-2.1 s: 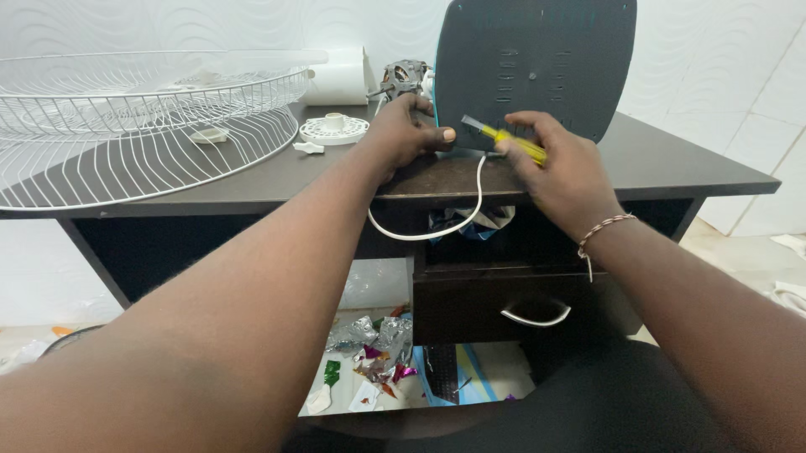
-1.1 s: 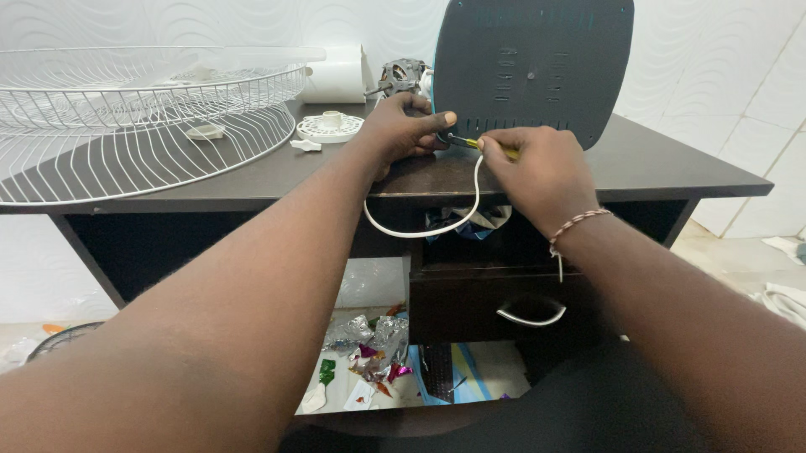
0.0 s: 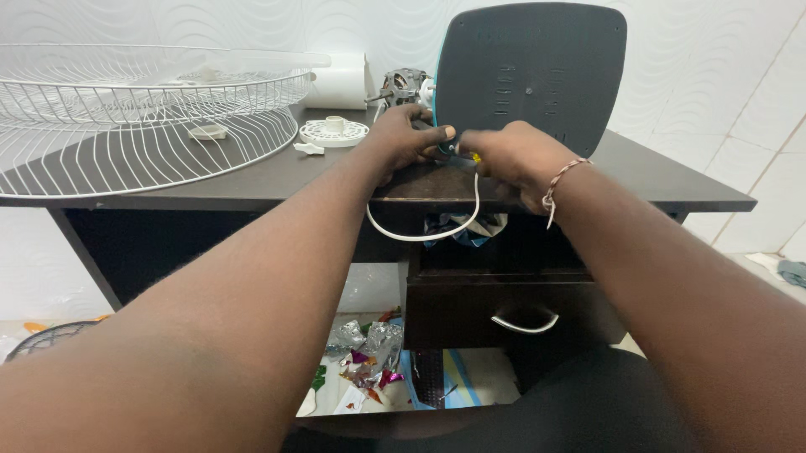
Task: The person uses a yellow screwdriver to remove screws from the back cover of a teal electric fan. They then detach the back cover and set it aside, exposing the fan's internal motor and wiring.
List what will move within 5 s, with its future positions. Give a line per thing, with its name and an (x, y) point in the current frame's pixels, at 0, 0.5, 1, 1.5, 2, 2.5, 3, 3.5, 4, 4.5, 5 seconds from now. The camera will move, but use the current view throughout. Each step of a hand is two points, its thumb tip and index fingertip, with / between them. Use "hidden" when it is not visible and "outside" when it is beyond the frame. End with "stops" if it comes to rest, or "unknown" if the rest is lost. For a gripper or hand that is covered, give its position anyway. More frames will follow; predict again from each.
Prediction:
left hand: (453, 135)/(433, 120) (452, 136)/(435, 122) (449, 133)/(434, 126) (449, 135)/(433, 125) (451, 134)/(434, 126) (446, 133)/(429, 126) (450, 132)/(430, 126) (450, 132)/(430, 126) (450, 117)/(433, 122) stops
right hand: (463, 142)/(476, 172) (460, 149)/(484, 171) (463, 152)/(473, 159) (465, 144)/(465, 172) (460, 159)/(470, 158) (465, 153)/(464, 151) (464, 153)/(472, 151) (465, 144)/(462, 168) (469, 163)/(474, 161) (461, 149)/(474, 172) (476, 141)/(469, 167)

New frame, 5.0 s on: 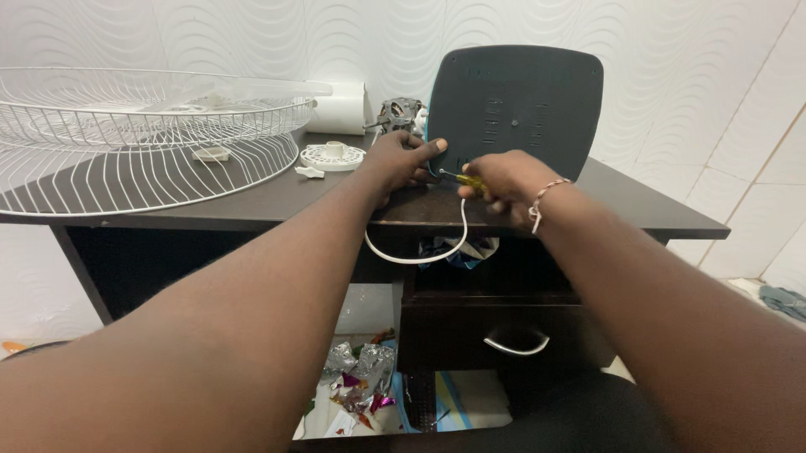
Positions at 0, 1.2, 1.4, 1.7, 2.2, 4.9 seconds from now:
yellow screwdriver: (470, 181) (439, 196) stops
dark gray vented fan cover: (515, 121) (515, 121) (515, 121) (515, 121) (515, 121) (498, 124)
teal fan body with motor: (427, 122) (427, 122) (427, 122) (427, 122) (427, 122) (408, 120)
left hand: (443, 142)/(427, 152) (434, 129)/(420, 144) (431, 131)/(416, 142) (418, 113)/(405, 106) (432, 103)/(399, 94) (399, 28)/(393, 39)
right hand: (471, 167)/(464, 191) (512, 194)/(504, 187) (508, 200)/(503, 196) (505, 195)/(505, 194) (508, 185)/(511, 188) (594, 69)/(599, 66)

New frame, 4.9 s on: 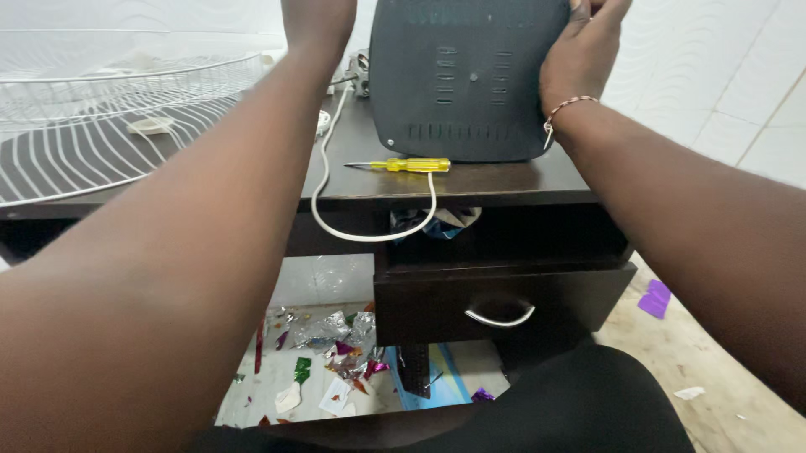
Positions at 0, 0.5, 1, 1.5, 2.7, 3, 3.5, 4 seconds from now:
dark gray vented fan cover: (472, 74) (478, 70) (476, 71) (516, 70) (587, 61) (589, 60) (586, 64) (569, 60)
teal fan body with motor: (370, 76) (373, 62) (471, 63) (398, 42) (458, 70) (458, 68) (451, 73) (439, 80)
left hand: outside (409, 64)/(371, 45) (400, 120)/(368, 107) (408, 128)/(383, 99) (417, 34)/(387, 28) (423, 28)/(408, 16) (431, 26)/(396, 35) (398, 26)/(397, 25)
right hand: (582, 2)/outside (598, 6)/(604, 4) (602, 58)/(600, 61) (656, 61)/(633, 57) (587, 141)/(609, 124) (583, 139)/(612, 132) (586, 135)/(610, 126) (587, 118)/(607, 122)

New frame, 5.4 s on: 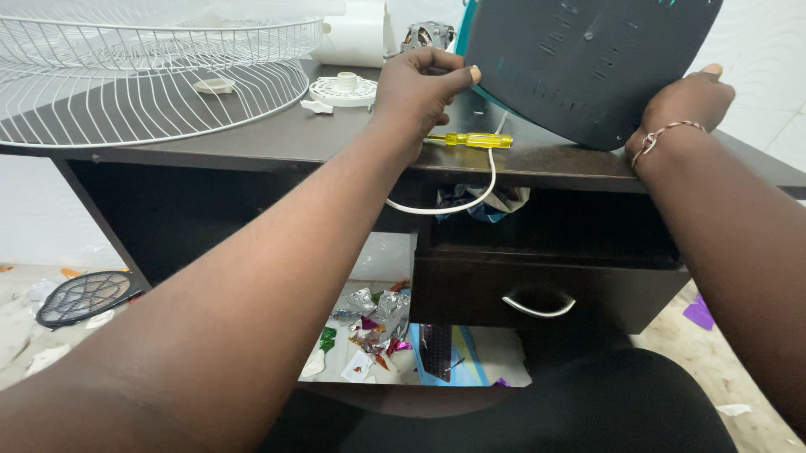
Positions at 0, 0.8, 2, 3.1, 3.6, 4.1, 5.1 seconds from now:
dark gray vented fan cover: (589, 44) (576, 48) (563, 47) (563, 46) (559, 41) (559, 43) (567, 42)
teal fan body with motor: (469, 44) (459, 50) (446, 50) (446, 49) (444, 46) (446, 49) (456, 49)
left hand: (476, 75)/(463, 73) (468, 77)/(454, 77) (455, 73)/(443, 72) (457, 70)/(444, 73) (457, 78)/(450, 61) (458, 80)/(452, 64) (463, 71)/(457, 57)
right hand: (714, 77)/(675, 85) (709, 58)/(678, 66) (697, 39)/(678, 51) (697, 39)/(680, 48) (696, 26)/(679, 36) (700, 23)/(682, 36) (626, 135)/(635, 130)

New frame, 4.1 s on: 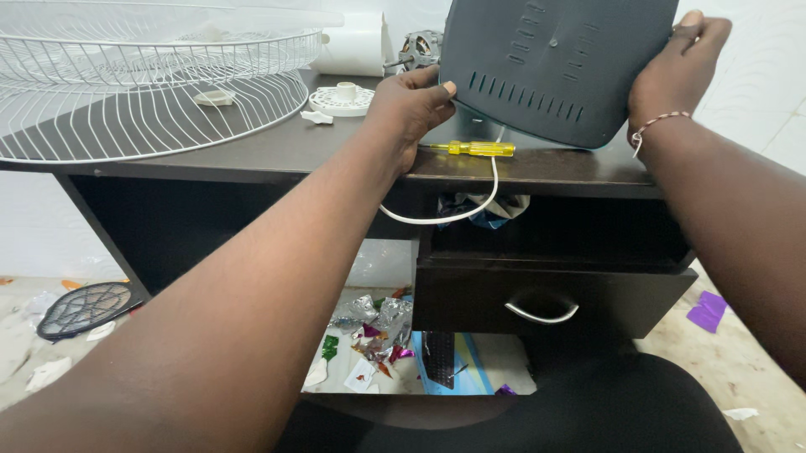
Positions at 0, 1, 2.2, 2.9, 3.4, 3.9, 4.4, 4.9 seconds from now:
yellow screwdriver: (469, 148) (469, 148) (509, 118) (513, 70) (513, 66) (512, 50) (509, 68) (510, 45)
dark gray vented fan cover: (554, 48) (563, 47) (572, 41) (570, 35) (571, 36) stops
teal fan body with motor: (442, 57) (452, 56) (459, 57) (456, 55) (455, 58) (458, 59) (462, 61) (464, 64)
left hand: (454, 88)/(448, 71) (459, 78)/(453, 64) (470, 78)/(457, 46) (467, 81)/(457, 50) (466, 83)/(455, 30) (470, 84)/(461, 30) (474, 84)/(474, 36) (484, 85)/(475, 43)
right hand: (696, 25)/(678, 38) (624, 137)/(633, 132) (504, 129)/(510, 112) (501, 67)/(507, 69) (503, 62)/(512, 65) (491, 40)/(514, 32) (480, 58)/(503, 48) (494, 41)/(516, 34)

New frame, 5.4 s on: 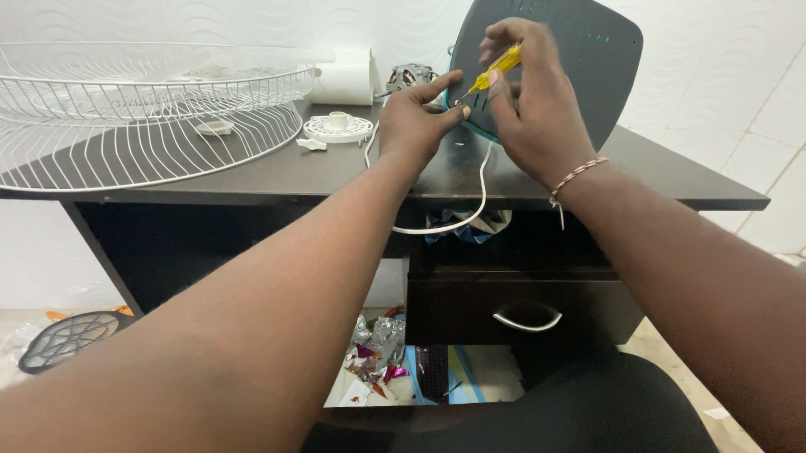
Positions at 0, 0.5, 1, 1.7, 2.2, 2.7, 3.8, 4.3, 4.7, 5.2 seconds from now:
yellow screwdriver: (491, 73) (486, 79) (482, 90) (487, 83) (480, 82) (478, 81) (469, 74) (471, 86) (475, 81) (477, 102)
left hand: (467, 116)/(456, 75) (472, 118)/(462, 79) (469, 119)/(461, 79) (471, 118)/(462, 79) (470, 119)/(462, 82) (469, 119)/(462, 82) (468, 122)/(462, 88) (463, 121)/(458, 90) (464, 126)/(458, 97) (462, 122)/(429, 103)
right hand: (495, 77)/(492, 32) (476, 71)/(474, 26) (469, 87)/(474, 64) (483, 96)/(491, 51) (470, 85)/(476, 40) (468, 73)/(463, 43) (461, 75)/(456, 38) (466, 96)/(453, 54) (467, 84)/(466, 56) (477, 96)/(490, 103)

